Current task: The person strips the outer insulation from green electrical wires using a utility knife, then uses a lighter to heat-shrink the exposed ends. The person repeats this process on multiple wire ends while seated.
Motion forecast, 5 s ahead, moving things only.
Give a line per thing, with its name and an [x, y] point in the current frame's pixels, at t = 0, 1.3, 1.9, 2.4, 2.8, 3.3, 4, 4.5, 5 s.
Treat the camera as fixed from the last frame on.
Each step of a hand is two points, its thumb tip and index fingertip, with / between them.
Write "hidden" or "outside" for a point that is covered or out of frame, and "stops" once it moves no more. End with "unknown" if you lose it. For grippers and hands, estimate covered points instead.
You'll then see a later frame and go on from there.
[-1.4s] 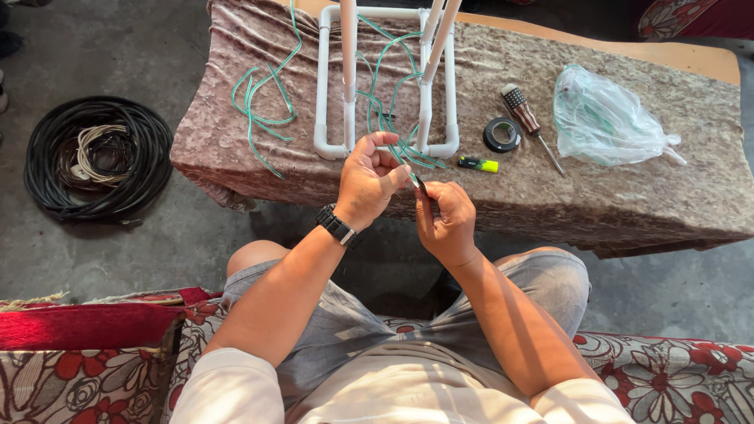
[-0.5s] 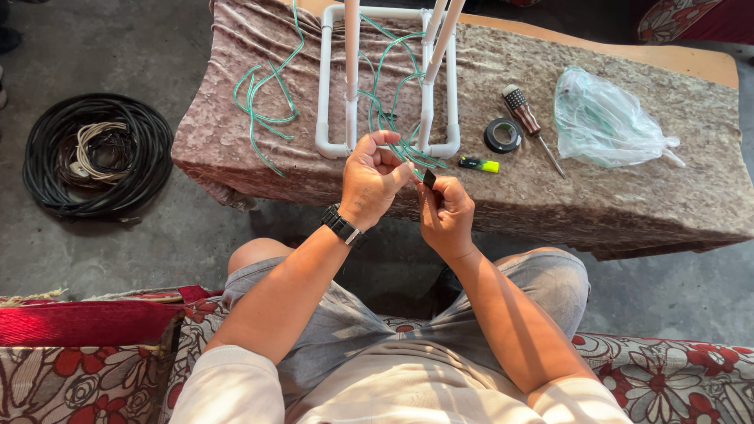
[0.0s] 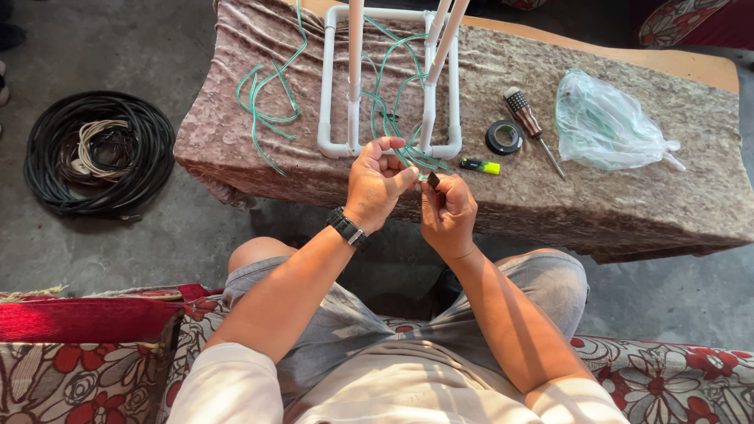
left hand: [413, 168]/[403, 141] [414, 167]/[407, 145] [415, 168]/[407, 145] [416, 168]/[409, 146] [416, 164]/[405, 142] [402, 151]/[404, 164] [409, 154]/[415, 162] stops

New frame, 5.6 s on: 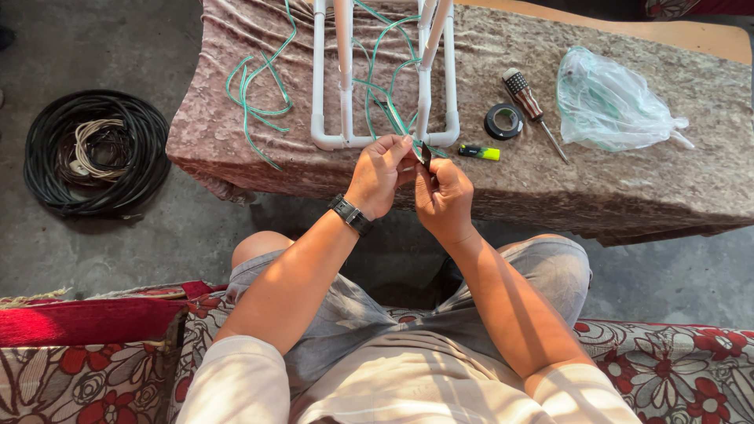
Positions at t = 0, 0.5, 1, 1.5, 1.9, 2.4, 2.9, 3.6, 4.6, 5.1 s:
black utility knife blade: [426, 160] [428, 158] [425, 159] [424, 159] [425, 160] [427, 159] [431, 148] [449, 134] [482, 110] [482, 110]
left hand: [406, 136]/[410, 150] [407, 139]/[413, 148] [406, 138]/[412, 149] [404, 137]/[411, 145] [407, 139]/[415, 147] [410, 142]/[417, 150] [421, 161]/[417, 169] [397, 147]/[396, 146] [399, 151]/[399, 150] [393, 163]/[398, 160]
right hand: [418, 168]/[428, 171] [418, 163]/[419, 159] [413, 164]/[416, 159] [413, 164]/[418, 168] [415, 164]/[417, 165] [415, 160]/[425, 172] [423, 158]/[433, 163] [434, 153]/[445, 160] [406, 150]/[407, 158] [411, 163]/[418, 159]

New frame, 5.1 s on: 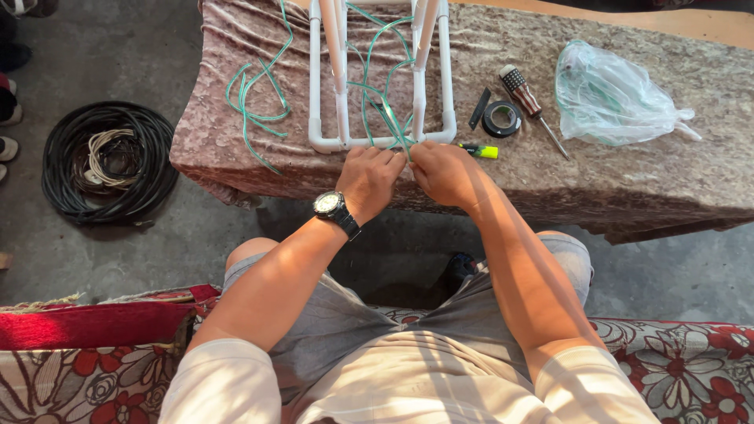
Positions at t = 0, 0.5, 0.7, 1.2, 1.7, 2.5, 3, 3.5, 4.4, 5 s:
bunch of green wires: [391, 115] [391, 115] [392, 117] [392, 119] [386, 116] [364, 128] [382, 136] [398, 128] [392, 125] [390, 123]
left hand: [394, 168]/[398, 165] [383, 175]/[388, 175] [385, 176]/[388, 179] [390, 182]/[392, 185] [393, 168]/[393, 162] [380, 178]/[387, 171] [408, 207]/[407, 200] [403, 192]/[404, 189] [385, 195]/[387, 179] [394, 182]/[393, 181]
right hand: [412, 167]/[419, 163] [419, 166]/[418, 162] [424, 162]/[423, 157] [431, 160]/[434, 158] [404, 177]/[409, 176] [403, 164]/[395, 152] [420, 190]/[413, 178] [423, 192]/[417, 187] [369, 263]/[350, 214] [403, 175]/[397, 177]

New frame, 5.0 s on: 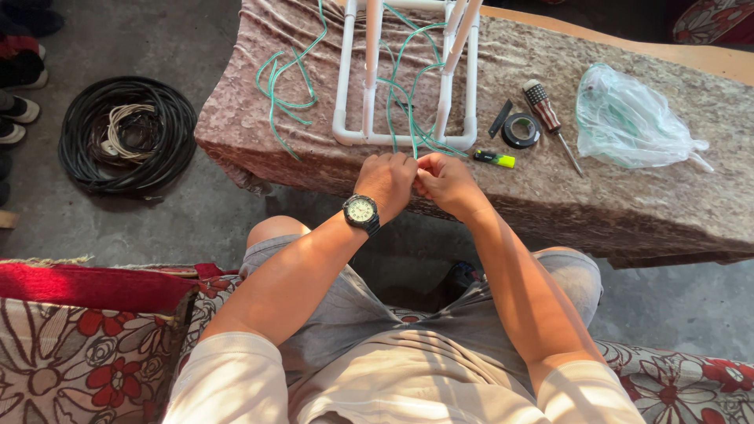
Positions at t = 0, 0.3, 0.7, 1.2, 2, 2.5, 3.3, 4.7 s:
yellow and black lighter: [495, 158] [495, 158] [495, 158] [495, 158] [495, 158] [495, 158] [484, 150] [441, 217]
left hand: [408, 174]/[408, 172] [411, 176]/[410, 175] [407, 169]/[405, 170] [404, 170]/[401, 169] [417, 168]/[408, 169] [420, 171]/[437, 155] [418, 169]/[416, 169] [417, 171]/[414, 165]
right hand: [417, 168]/[410, 170] [419, 156]/[411, 160] [419, 169]/[416, 160] [431, 161]/[424, 153] [435, 164]/[433, 160] [454, 173]/[441, 166] [487, 158]/[486, 154] [452, 183]/[436, 195]

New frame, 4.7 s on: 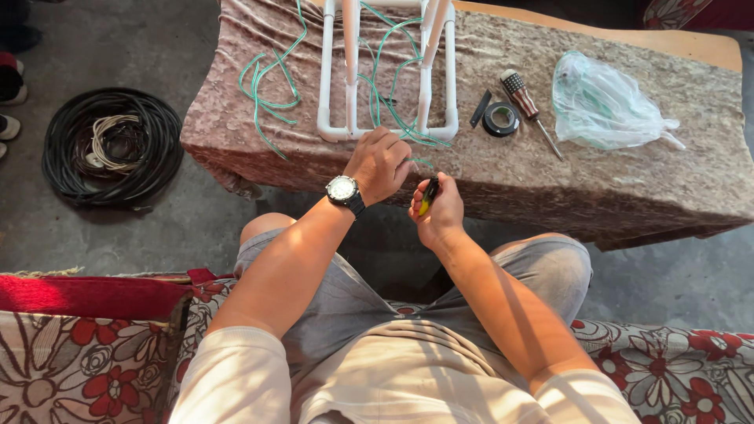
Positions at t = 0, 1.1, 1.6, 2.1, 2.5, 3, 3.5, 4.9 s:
yellow and black lighter: [428, 197] [414, 177] [417, 173] [416, 176] [414, 177] [418, 173] stops
left hand: [406, 163]/[403, 158] [405, 143]/[409, 135] [406, 139]/[401, 131] [402, 141]/[406, 132] [407, 143]/[405, 137] stops
right hand: [441, 175]/[426, 187] [426, 157]/[411, 170] [428, 151]/[413, 167] [427, 157]/[413, 170] [425, 157]/[411, 171] [429, 157]/[416, 167] stops

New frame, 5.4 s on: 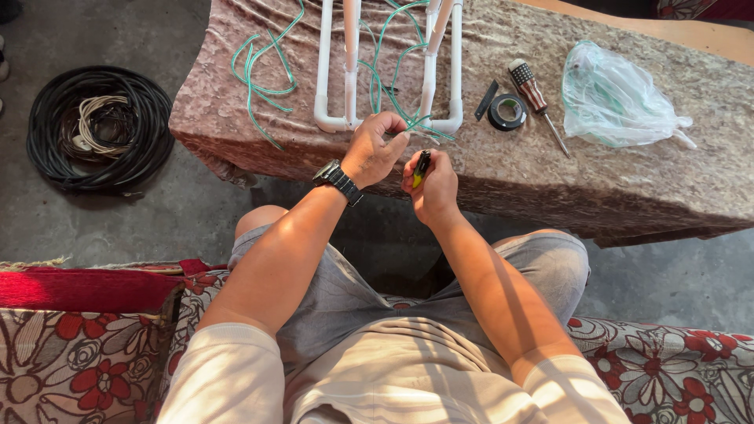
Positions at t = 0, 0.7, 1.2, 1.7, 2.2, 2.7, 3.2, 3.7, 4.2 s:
yellow and black lighter: [421, 168] [428, 156] [424, 153] stops
right hand: [434, 150]/[418, 161] [437, 130]/[420, 146] [434, 130]/[419, 149] [432, 133]/[416, 148] [431, 132]/[415, 150] [429, 136]/[414, 152] [436, 127]/[417, 150] [431, 136]/[416, 152] [434, 132]/[417, 147]

